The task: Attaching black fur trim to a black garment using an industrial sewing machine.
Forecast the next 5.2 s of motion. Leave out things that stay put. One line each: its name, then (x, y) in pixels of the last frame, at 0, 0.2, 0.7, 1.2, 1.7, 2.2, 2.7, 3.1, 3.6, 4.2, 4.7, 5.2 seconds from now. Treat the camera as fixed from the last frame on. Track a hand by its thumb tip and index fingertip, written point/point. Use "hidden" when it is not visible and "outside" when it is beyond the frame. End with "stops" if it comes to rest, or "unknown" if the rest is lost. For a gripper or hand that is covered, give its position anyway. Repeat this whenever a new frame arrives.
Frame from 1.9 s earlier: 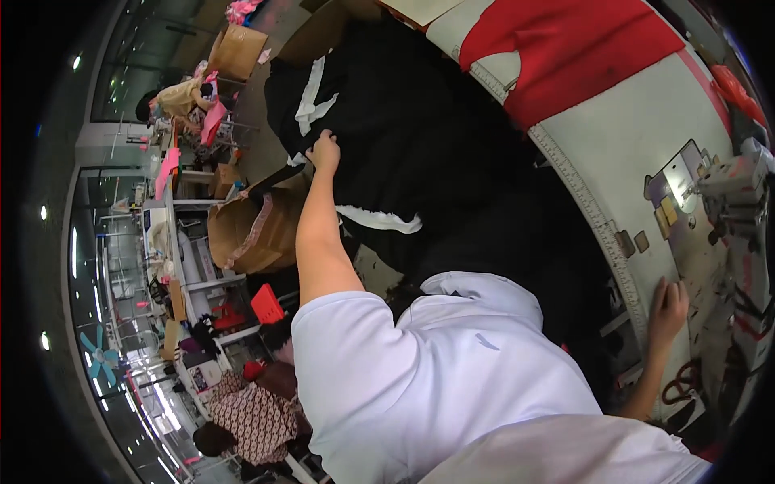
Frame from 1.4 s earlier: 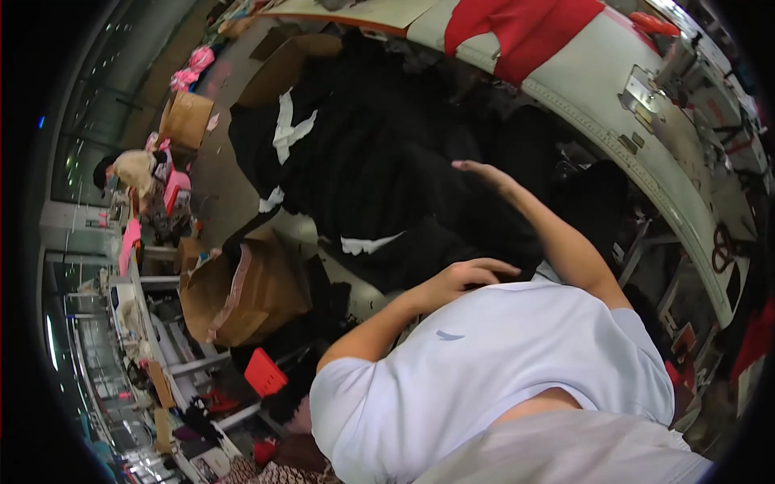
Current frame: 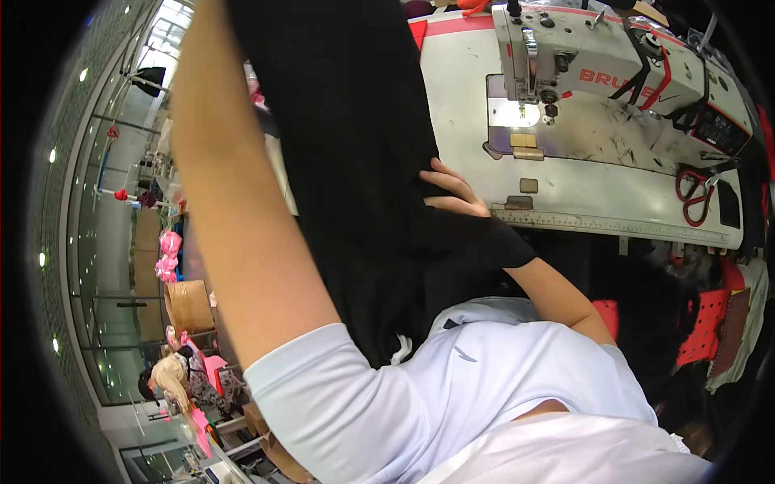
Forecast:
black garment: (357, 157) (391, 164) (394, 196) (395, 180) (306, 171) (397, 186) (396, 180) (384, 176) (402, 181) (401, 175) (318, 140) (369, 157)
left hand: outside outside (357, 237)/(365, 234) (318, 205)/(327, 215) (218, 132)/(226, 124) (397, 259)/(444, 224) (435, 255)/(435, 228) (380, 252)/(384, 225) (465, 300)/(459, 257) (414, 250)/(378, 202) (184, 101)/(204, 110) (464, 229)/(469, 194)
right hand: (432, 220)/(419, 200) (430, 244)/(417, 218) (520, 304)/(517, 294) (451, 257)/(455, 233) (408, 298)/(390, 277) (447, 257)/(436, 234) (441, 255)/(433, 247) (431, 183)/(419, 177) (454, 217)/(464, 204) (396, 261)/(395, 252) (440, 176)/(438, 169) (477, 107)/(474, 96)

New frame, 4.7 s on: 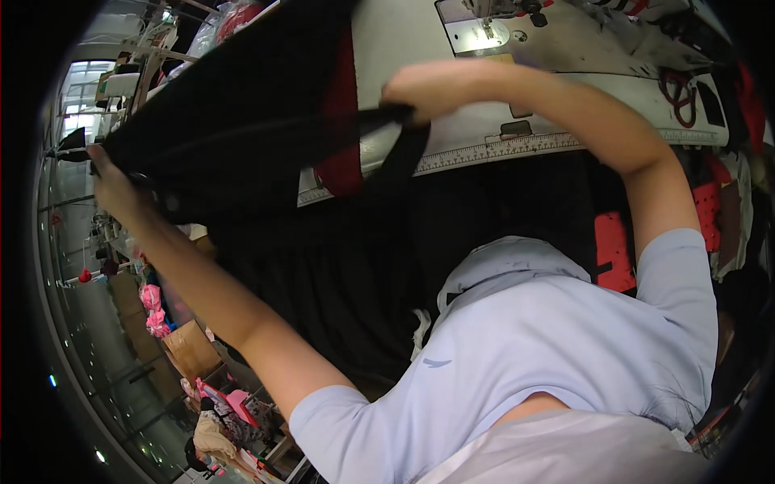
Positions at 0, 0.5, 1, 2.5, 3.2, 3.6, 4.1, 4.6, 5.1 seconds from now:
black garment: (254, 127) (320, 126) (315, 97) (357, 50) (376, 41) (359, 47) stops
black fur trim strip: hidden hidden hidden hidden (641, 223) (639, 208) (431, 245) (434, 270) (478, 200)
left hand: (91, 147)/(119, 147) (463, 175)/(455, 134) (260, 49)/(264, 54) outside (394, 87)/(398, 65) (550, 185)/(541, 190) (241, 212)/(243, 219) (189, 269)/(195, 267) (470, 172)/(492, 172)
right hand: (413, 122)/(407, 116) (436, 36)/(426, 26) (380, 115)/(381, 103) (514, 53)/(506, 45) (649, 229)/(654, 234) (596, 230)/(595, 234) (574, 246)/(569, 229) (672, 211)/(675, 204) (480, 284)/(462, 283)

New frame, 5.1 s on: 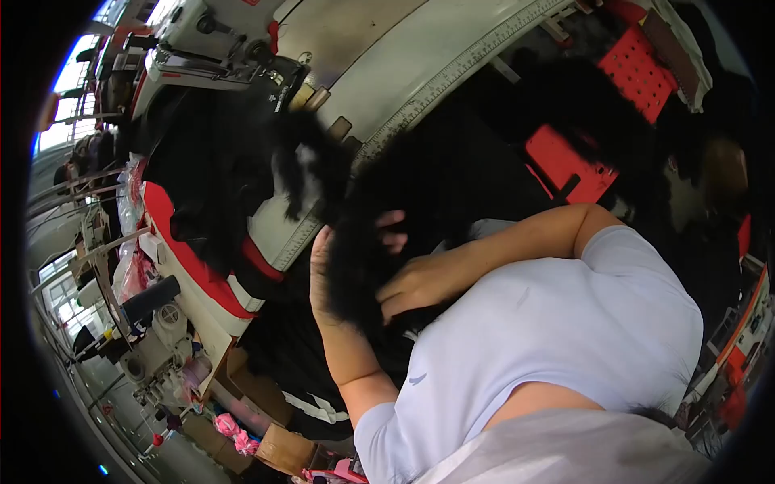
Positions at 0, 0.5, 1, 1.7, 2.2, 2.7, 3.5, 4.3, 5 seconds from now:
black fur trim strip: (357, 236) (413, 189) (389, 148) (305, 182) (327, 195) (348, 197) (403, 205) (388, 130) (383, 99)
red-handled scissors: outside outside outside outside (433, 163) (451, 162) (461, 181) outside outside
left hand: (330, 221)/(354, 203) (412, 268)/(419, 253) (350, 120)/(391, 109) (296, 185)/(301, 168) (304, 178)/(311, 169) (332, 175)/(348, 176) (387, 199)/(386, 206) (346, 141)/(355, 127) (270, 113)/(255, 104)
right hand: (414, 301)/(393, 311) (417, 128)/(395, 146) (425, 210)/(420, 196) outside (487, 169)/(447, 195) (462, 191)/(467, 191) (476, 213)/(471, 193) outside (331, 69)/(302, 77)

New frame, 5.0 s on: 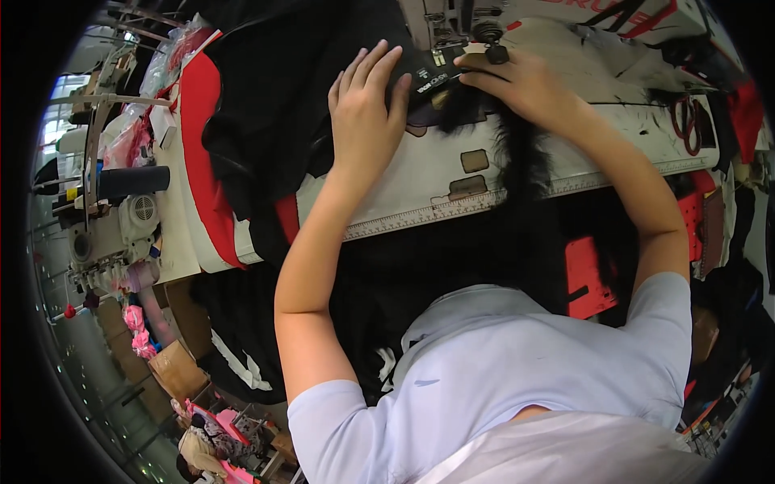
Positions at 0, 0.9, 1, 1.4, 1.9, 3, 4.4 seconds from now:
black garment: (297, 97) (291, 92) (291, 87) (307, 66) (297, 77) (294, 69) (286, 71)
left hand: (407, 84)/(397, 62) (425, 84)/(437, 69) (426, 82)/(434, 70) (438, 86)/(435, 76) (429, 84)/(434, 74) (425, 72)/(426, 67) (428, 70)/(424, 66)
right hand: (494, 90)/(465, 76) (501, 94)/(472, 89) (499, 92)/(474, 84) (482, 88)/(473, 73) (485, 80)/(481, 64) (466, 76)/(468, 67) (478, 72)/(476, 56)

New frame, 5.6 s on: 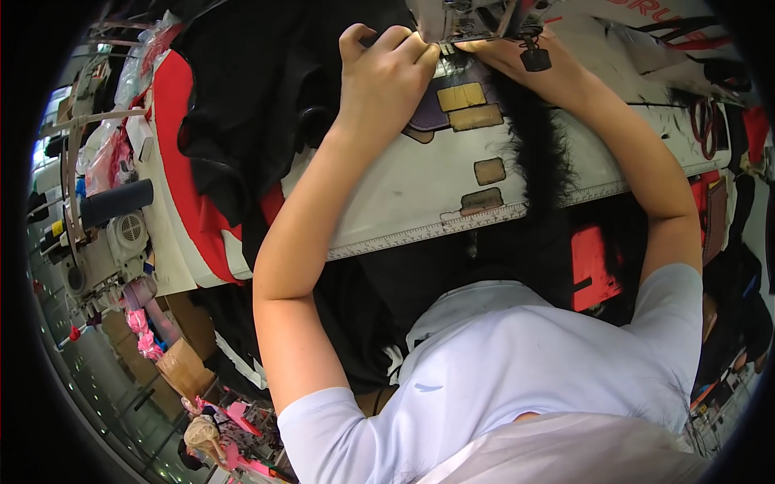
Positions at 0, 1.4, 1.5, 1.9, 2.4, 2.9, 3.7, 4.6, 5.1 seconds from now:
black garment: (266, 85) (275, 77) (274, 80) (268, 64) (278, 75) (281, 74) (271, 74) (275, 80) (277, 68)
black fur trim strip: (541, 157) (490, 177) (490, 178) (418, 190) (456, 176) (460, 183) (434, 178) (442, 172) (441, 166)
left hand: (426, 58)/(429, 57) (472, 123)/(445, 79) (466, 131)/(436, 82) (379, 86)/(412, 56) (433, 96)/(440, 71) (442, 99)/(445, 77) (415, 64)/(425, 53) (426, 60)/(427, 61) (424, 57)/(417, 67)
right hand: (490, 67)/(477, 58) (492, 85)/(458, 71) (492, 87)/(462, 77) (483, 78)/(485, 63) (483, 74)/(473, 55) (481, 77)/(475, 60) (479, 66)/(488, 58) (505, 65)/(506, 49) (500, 61)/(502, 49)

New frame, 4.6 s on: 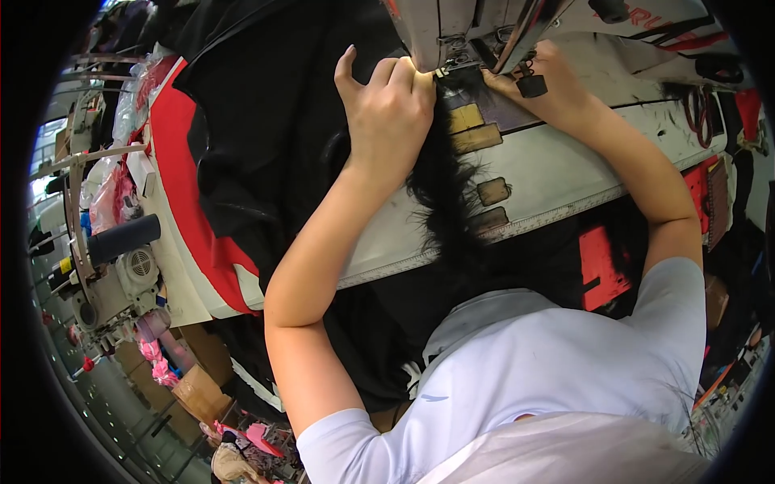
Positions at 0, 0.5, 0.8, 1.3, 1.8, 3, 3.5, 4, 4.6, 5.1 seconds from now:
black garment: (272, 115) (273, 104) (269, 106) (280, 107) (280, 120) (277, 108) (289, 109) (284, 112) (298, 116) (275, 117)
black fur trim strip: (446, 194) (444, 189) (443, 194) (449, 203) (448, 208) (447, 202) (463, 208) (461, 207) (463, 192) (471, 189)
left hand: (420, 83)/(421, 84) (418, 80)/(412, 92) (419, 76)/(411, 86) (425, 105)/(432, 89) (413, 116)/(421, 97) (417, 124)/(430, 111) (449, 128)/(450, 121) (455, 112)/(449, 106) (448, 263)/(444, 250) (409, 110)/(419, 93)
right hand: (498, 80)/(498, 63) (493, 77)/(494, 64) (489, 71)/(494, 59) (514, 69)/(512, 57) (483, 92)/(449, 86) (481, 101)/(472, 91) (477, 104)/(471, 90) (476, 102)/(469, 89) (479, 100)/(462, 88) (485, 93)/(465, 87)

